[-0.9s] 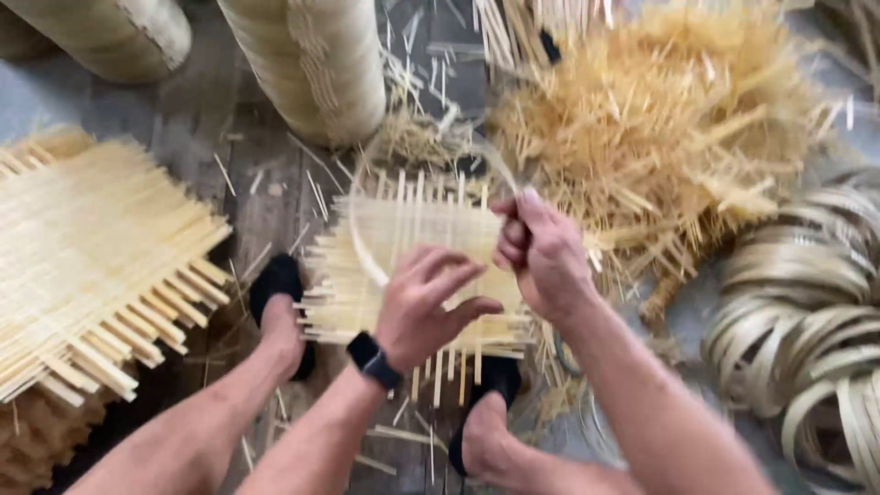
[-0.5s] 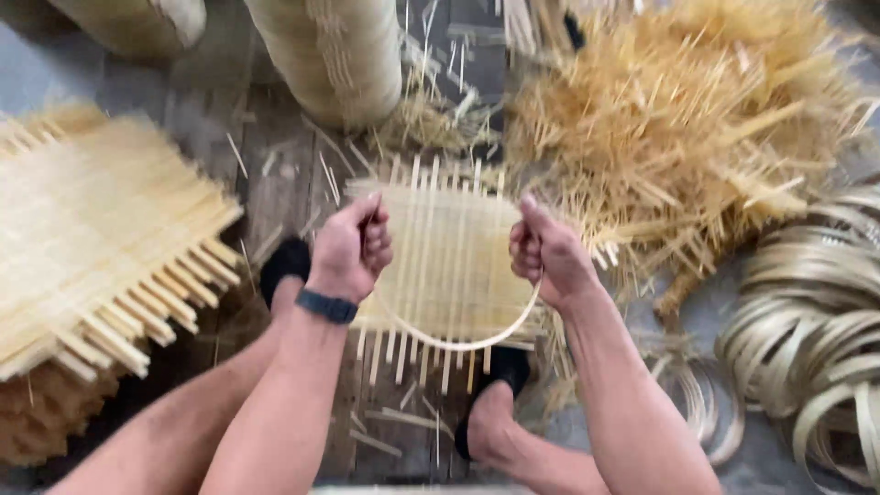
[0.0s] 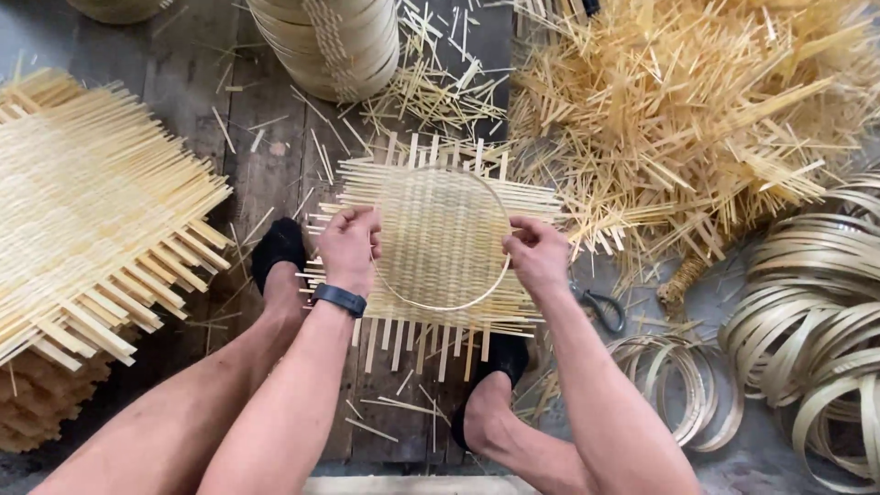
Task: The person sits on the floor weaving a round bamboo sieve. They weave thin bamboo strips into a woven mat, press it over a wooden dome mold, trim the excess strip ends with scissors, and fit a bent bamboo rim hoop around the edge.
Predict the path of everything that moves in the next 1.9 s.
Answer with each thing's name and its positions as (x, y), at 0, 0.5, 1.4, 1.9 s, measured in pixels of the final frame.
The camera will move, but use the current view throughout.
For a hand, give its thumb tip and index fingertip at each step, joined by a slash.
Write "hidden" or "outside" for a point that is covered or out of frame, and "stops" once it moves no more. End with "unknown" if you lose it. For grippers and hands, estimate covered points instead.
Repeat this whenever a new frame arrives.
round bamboo rim hoop: (443, 238) (436, 249) stops
left hand: (369, 214)/(368, 215) (377, 241)/(370, 235) (379, 250)/(369, 242) (433, 208)/(432, 193)
right hand: (507, 238)/(509, 225) (498, 248)/(506, 241) (500, 257)/(507, 250) (406, 314)/(423, 251)

